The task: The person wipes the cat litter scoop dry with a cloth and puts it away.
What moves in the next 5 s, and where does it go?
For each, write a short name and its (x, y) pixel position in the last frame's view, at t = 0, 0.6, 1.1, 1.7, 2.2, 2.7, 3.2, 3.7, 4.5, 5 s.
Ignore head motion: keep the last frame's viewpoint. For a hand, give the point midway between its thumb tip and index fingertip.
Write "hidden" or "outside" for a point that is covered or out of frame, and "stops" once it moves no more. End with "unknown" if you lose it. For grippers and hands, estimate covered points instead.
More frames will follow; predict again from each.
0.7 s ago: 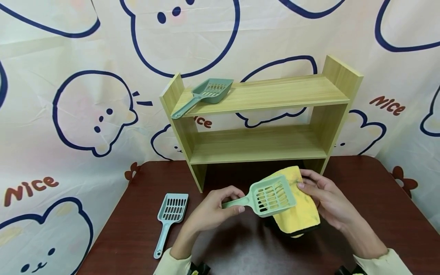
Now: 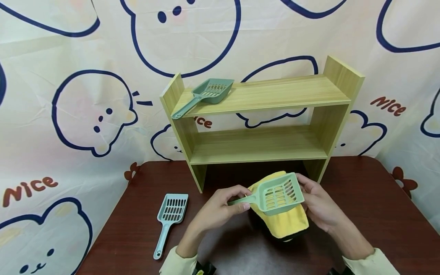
light green litter scoop: (273, 196) (261, 198) (267, 199) (273, 198) (258, 192) (251, 187) (249, 185) (254, 182) (257, 179) (251, 183)
yellow cloth with black trim: (283, 209) (295, 204) (290, 208) (284, 212) (298, 200) (302, 201) (294, 209) (278, 212) (275, 215) (281, 212)
left hand: (247, 202) (237, 204) (242, 206) (248, 206) (236, 200) (230, 197) (229, 195) (235, 194) (236, 192) (232, 194)
right hand: (281, 183) (292, 181) (286, 184) (282, 187) (295, 179) (301, 179) (294, 186) (282, 192) (278, 194) (284, 190)

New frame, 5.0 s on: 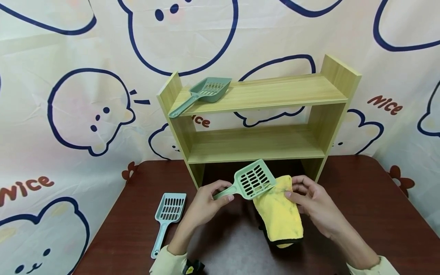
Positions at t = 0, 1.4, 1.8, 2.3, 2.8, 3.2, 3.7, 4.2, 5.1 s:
light green litter scoop: (249, 182) (253, 178) (255, 177) (256, 174) (254, 175) (253, 175) (243, 170) (237, 157) (249, 94)
yellow cloth with black trim: (278, 211) (273, 211) (271, 213) (265, 215) (277, 209) (288, 202) (290, 204) (295, 213) (291, 217)
left hand: (229, 193) (233, 190) (234, 189) (236, 187) (234, 189) (232, 189) (221, 185) (211, 174) (224, 108)
right hand: (281, 189) (276, 190) (273, 192) (267, 194) (280, 186) (292, 180) (294, 181) (297, 187) (295, 191)

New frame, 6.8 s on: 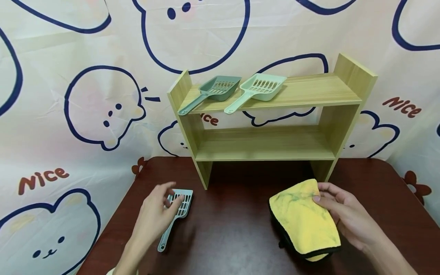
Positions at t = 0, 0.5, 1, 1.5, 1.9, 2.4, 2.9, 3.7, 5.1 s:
light blue litter scoop: (179, 209) (179, 209) (177, 209) (180, 209) (190, 204) (223, 192) (248, 187) (261, 185) (262, 186)
yellow cloth with black trim: (304, 219) (304, 219) (304, 219) (304, 220) (303, 217) (305, 211) (305, 208) (308, 205) (317, 194)
left hand: (176, 189) (166, 218) (166, 226) (164, 222) (172, 217) (202, 203) (228, 195) (243, 192) (240, 194)
right hand: (308, 194) (308, 193) (308, 195) (307, 195) (307, 193) (310, 187) (308, 181) (314, 176) (321, 171)

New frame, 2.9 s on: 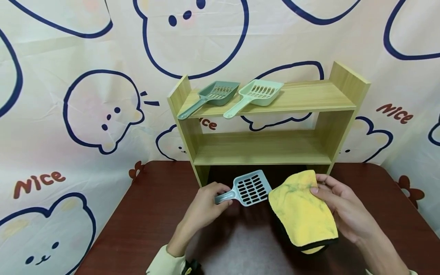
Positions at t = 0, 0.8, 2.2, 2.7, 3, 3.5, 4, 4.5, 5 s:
light blue litter scoop: (247, 190) (260, 188) (261, 189) (268, 196) (271, 199) (270, 205) (272, 200) stops
yellow cloth with black trim: (303, 211) (306, 208) (314, 197) (305, 207) (294, 211) (289, 216) (298, 211) (295, 210) (289, 209)
left hand: (227, 199) (241, 196) (238, 197) (248, 203) (253, 206) (259, 210) (253, 207) (254, 205) (258, 204)
right hand: (305, 185) (312, 179) (318, 174) (293, 185) (279, 192) (271, 197) (285, 189) (280, 189) (272, 190)

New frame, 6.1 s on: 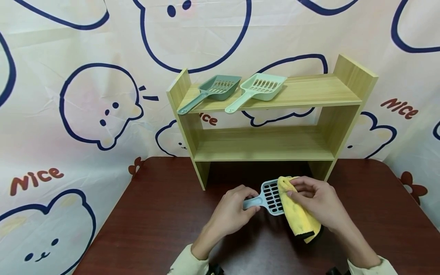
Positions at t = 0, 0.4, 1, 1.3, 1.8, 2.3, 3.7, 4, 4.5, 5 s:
light blue litter scoop: (273, 198) (272, 201) (273, 198) (268, 191) (260, 187) (260, 186) (272, 184) (274, 185) (270, 183) (267, 186)
yellow cloth with black trim: (298, 209) (291, 213) (302, 207) (310, 197) (313, 195) (307, 199) (288, 211) (282, 214) (291, 209) (299, 201)
left hand: (255, 204) (259, 207) (253, 205) (247, 199) (238, 195) (237, 195) (248, 194) (250, 195) (246, 193) (242, 194)
right hand: (282, 188) (273, 194) (290, 183) (308, 176) (316, 174) (308, 176) (286, 184) (281, 185) (291, 182) (299, 178)

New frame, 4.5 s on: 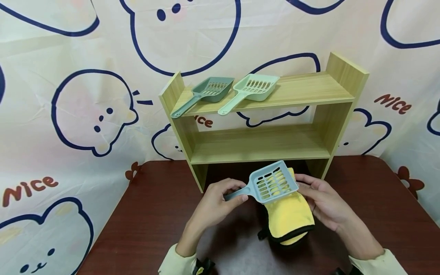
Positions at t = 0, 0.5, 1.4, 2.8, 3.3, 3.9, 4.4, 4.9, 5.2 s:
light blue litter scoop: (267, 183) (263, 186) (269, 185) (265, 182) (267, 187) (265, 202) (270, 199) (274, 199) (268, 199)
yellow cloth with black trim: (288, 209) (296, 200) (282, 210) (285, 201) (288, 203) (298, 197) (286, 200) (281, 203) (289, 199)
left hand: (243, 195) (239, 195) (245, 195) (241, 192) (243, 196) (240, 205) (244, 203) (248, 203) (244, 202)
right hand: (287, 182) (295, 177) (283, 183) (284, 176) (283, 179) (296, 178) (287, 180) (283, 182) (290, 180)

